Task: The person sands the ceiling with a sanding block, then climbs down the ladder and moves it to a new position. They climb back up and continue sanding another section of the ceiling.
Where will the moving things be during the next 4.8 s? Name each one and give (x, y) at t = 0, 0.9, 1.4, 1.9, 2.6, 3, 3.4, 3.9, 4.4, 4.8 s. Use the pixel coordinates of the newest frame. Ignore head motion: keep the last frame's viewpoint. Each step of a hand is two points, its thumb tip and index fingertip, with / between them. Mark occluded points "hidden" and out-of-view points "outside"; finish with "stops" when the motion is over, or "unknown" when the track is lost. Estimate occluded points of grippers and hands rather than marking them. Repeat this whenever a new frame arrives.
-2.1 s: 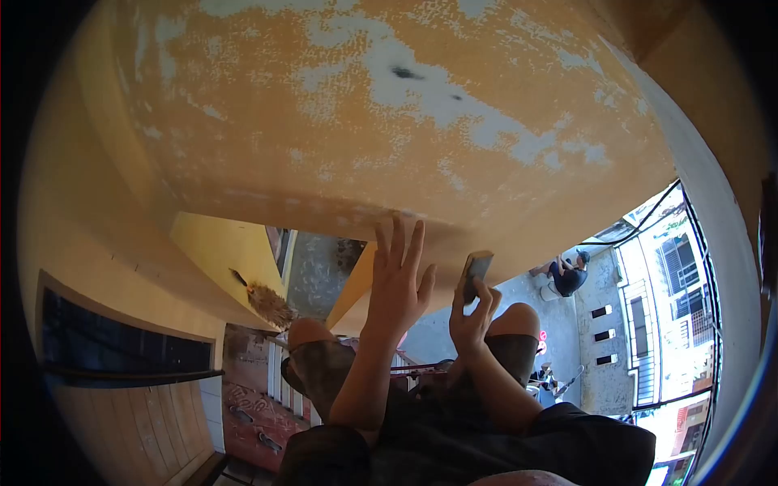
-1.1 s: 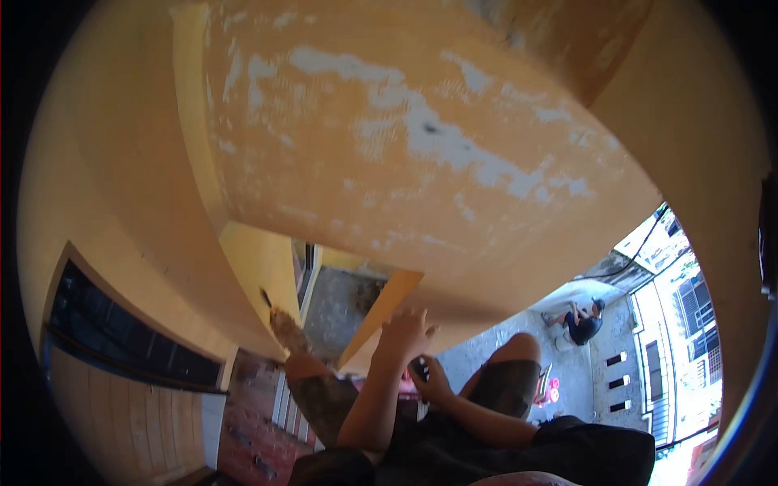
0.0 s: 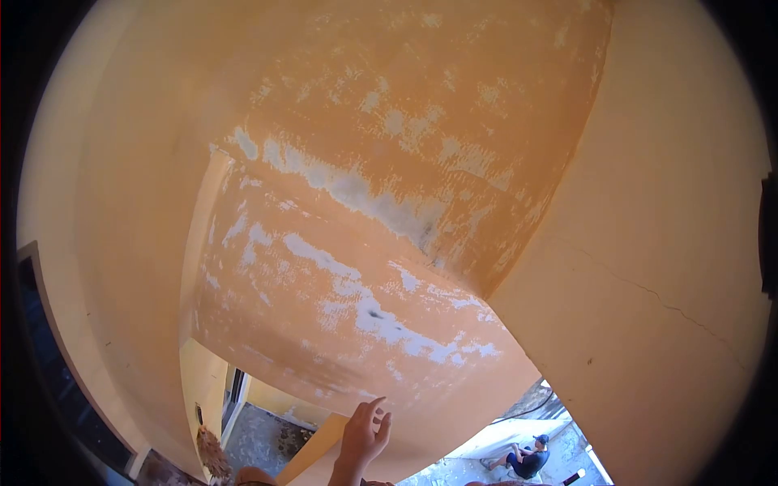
dark sanding block: hidden (371, 485) (386, 472) (401, 473) (398, 467) (395, 468) (393, 471) (388, 471) stops
left hand: (389, 417)/(383, 399) (367, 418)/(359, 391) (362, 427)/(360, 396) (361, 424)/(360, 397) (354, 425)/(355, 397) stops
right hand: (372, 481)/(377, 466) outside/(377, 479) (381, 479)/(400, 466) (396, 480)/(413, 470) (393, 472)/(410, 463) (391, 474)/(408, 463) (391, 478)/(406, 466) (386, 478)/(400, 466) (385, 479)/(400, 467) (383, 478)/(394, 470)

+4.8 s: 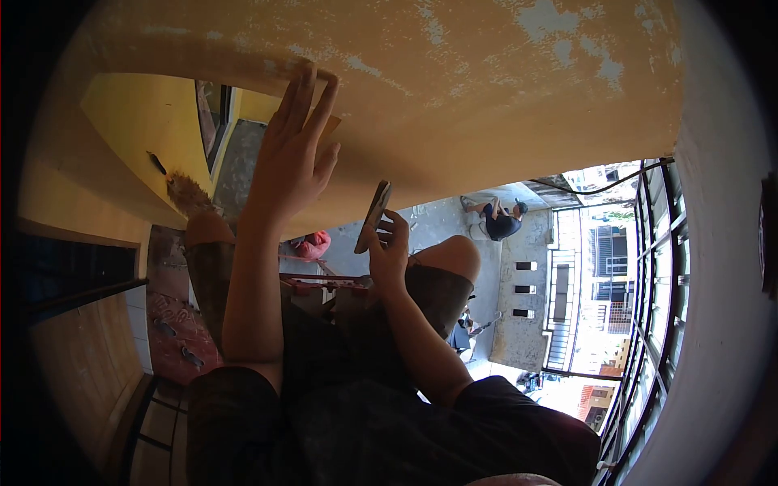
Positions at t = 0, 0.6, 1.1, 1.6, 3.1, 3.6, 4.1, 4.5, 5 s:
dark sanding block: (373, 216) (372, 217) (406, 209) (426, 173) (497, 113) (472, 126) (535, 102) (536, 104) (505, 105)
left hand: (334, 140)/(337, 78) (336, 141)/(339, 78) (326, 132)/(326, 75) (323, 133)/(325, 73) (350, 137)/(337, 75) (353, 142)/(342, 77) (349, 144)/(340, 79) (346, 147)/(336, 81) unknown
right hand: (368, 228)/(385, 214) (367, 229)/(384, 213) (396, 223)/(419, 210) (405, 185)/(448, 179) (464, 117)/(504, 120) (441, 129)/(481, 130) (496, 105)/(538, 112) (502, 104)/(540, 108) (473, 108)/(514, 110)

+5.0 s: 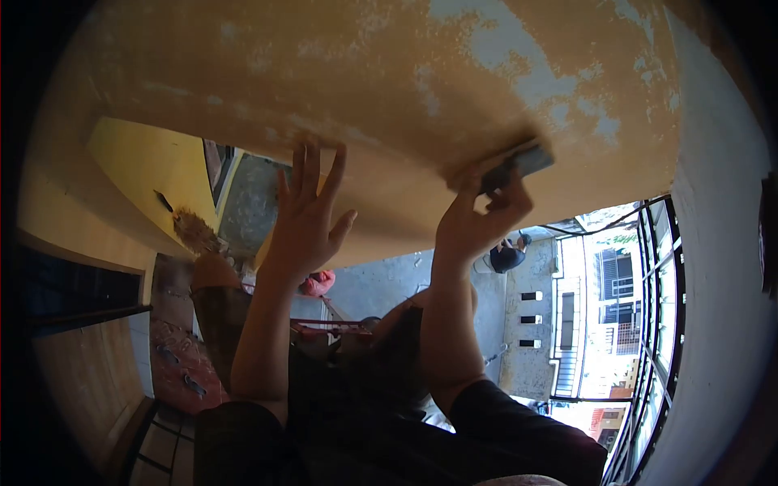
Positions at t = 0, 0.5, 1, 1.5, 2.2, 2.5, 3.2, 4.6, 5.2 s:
dark sanding block: (503, 166) (548, 147) (489, 173) (503, 166) (545, 166) (537, 171) (561, 169) (538, 175) (518, 182)
right hand: (472, 171)/(512, 171) (514, 153)/(554, 157) (463, 172)/(502, 171) (466, 170)/(509, 172) (515, 166)/(551, 170) (510, 172)/(549, 176) (535, 170)/(569, 173) (512, 177)/(546, 178) (497, 185)/(531, 185)

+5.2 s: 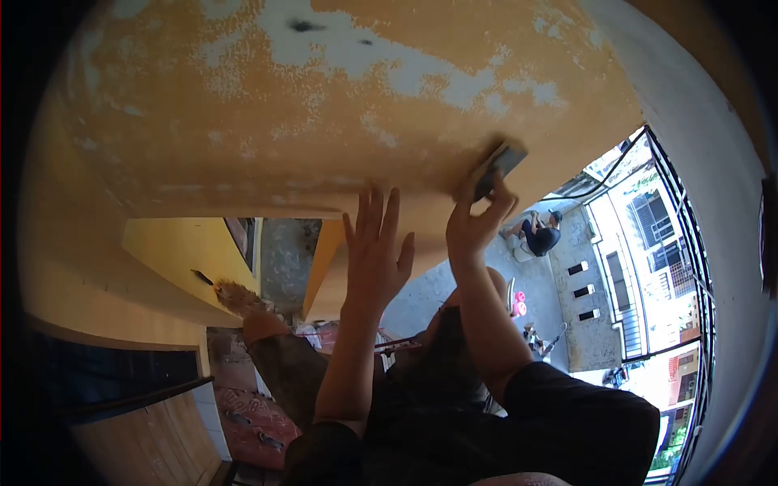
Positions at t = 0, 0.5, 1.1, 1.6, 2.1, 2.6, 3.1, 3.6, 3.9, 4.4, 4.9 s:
dark sanding block: (494, 171) (519, 150) (475, 176) (476, 156) (458, 179) (455, 176) (481, 146) (444, 187) (437, 189) (456, 173) (457, 178)
left hand: (407, 236)/(394, 191) (400, 236)/(393, 189) (389, 231)/(383, 195) (329, 222)/(309, 194) (335, 222)/(306, 189) (324, 225)/(292, 193) (332, 228)/(307, 192) (327, 225)/(311, 189) (334, 228)/(313, 193) stops
right hand: (477, 180)/(506, 169) (495, 161)/(526, 152) (457, 184)/(486, 173) (450, 169)/(484, 158) (435, 186)/(465, 178) (429, 178)/(463, 168) (456, 154)/(491, 144) (420, 198)/(448, 185) (419, 198)/(446, 186) (431, 188)/(462, 176) (432, 190)/(464, 179)

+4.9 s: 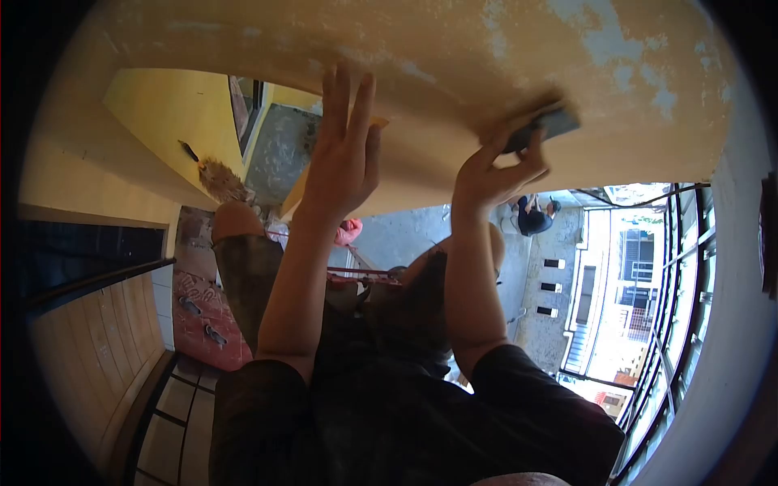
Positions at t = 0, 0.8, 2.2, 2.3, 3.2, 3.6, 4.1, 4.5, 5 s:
dark sanding block: (532, 128) (567, 156) (521, 186) (523, 190) (510, 162) (545, 132) (516, 132) (559, 125) (526, 129)
left hand: (375, 124)/(370, 74) (388, 114)/(374, 66) (512, 200)/(498, 169) (512, 202)/(498, 169) (442, 139)/(443, 128) (380, 100)/(345, 52) (382, 103)/(349, 49) (389, 114)/(349, 56) (378, 112)/(348, 60)
right hand: (500, 128)/(540, 133) (549, 162)/(579, 161) (504, 234)/(520, 213) (526, 241)/(531, 217) (487, 183)/(518, 174) (502, 140)/(542, 144) (478, 129)/(516, 133) (523, 120)/(559, 133) (487, 130)/(526, 138)

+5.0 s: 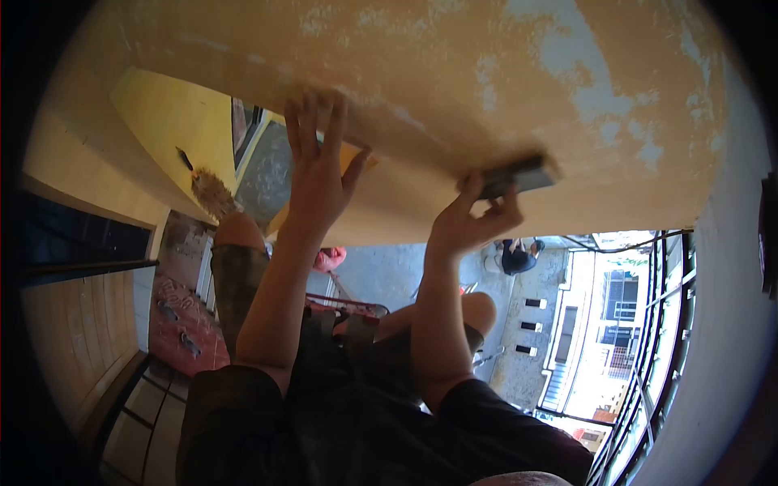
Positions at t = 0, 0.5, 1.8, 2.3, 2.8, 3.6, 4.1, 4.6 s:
dark sanding block: (509, 177) (554, 174) (557, 187) (526, 191) (555, 169) (512, 175) (478, 228) (459, 261)
right hand: (472, 176)/(509, 186) (512, 169)/(553, 187) (524, 184)/(557, 195) (495, 187)/(529, 199) (521, 162)/(558, 179) (492, 163)/(528, 177) (454, 240)/(480, 235) (443, 278)/(466, 263)

